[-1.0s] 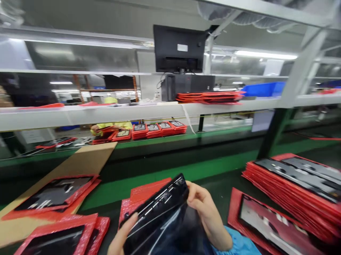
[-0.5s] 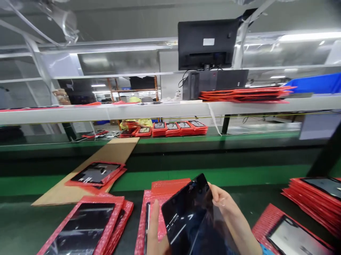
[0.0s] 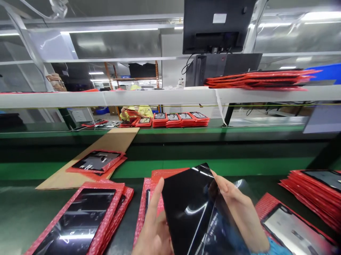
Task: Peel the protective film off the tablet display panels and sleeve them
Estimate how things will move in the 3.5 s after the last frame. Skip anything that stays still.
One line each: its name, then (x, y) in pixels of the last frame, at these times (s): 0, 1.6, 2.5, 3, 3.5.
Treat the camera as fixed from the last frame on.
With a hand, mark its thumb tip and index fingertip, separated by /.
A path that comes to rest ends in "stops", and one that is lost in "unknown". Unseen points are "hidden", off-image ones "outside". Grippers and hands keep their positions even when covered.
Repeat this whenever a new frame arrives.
tablet display panel: (198, 216) (201, 222) (200, 218) (200, 218) (192, 223)
left hand: (161, 227)/(154, 181) (169, 207)/(166, 171) (164, 203)/(183, 184) outside/(182, 187) (172, 194)/(159, 171)
right hand: (223, 188)/(228, 193) (224, 185)/(227, 184) (218, 184)/(214, 178) (217, 183)/(213, 178) (211, 176)/(213, 163)

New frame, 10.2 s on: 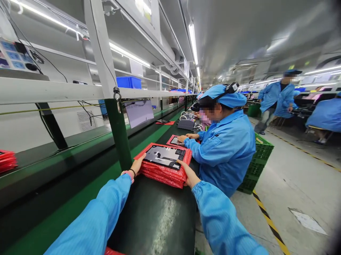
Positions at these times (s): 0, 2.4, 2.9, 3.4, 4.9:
stack of panels in red bubble sleeves: (163, 163) (142, 191) stops

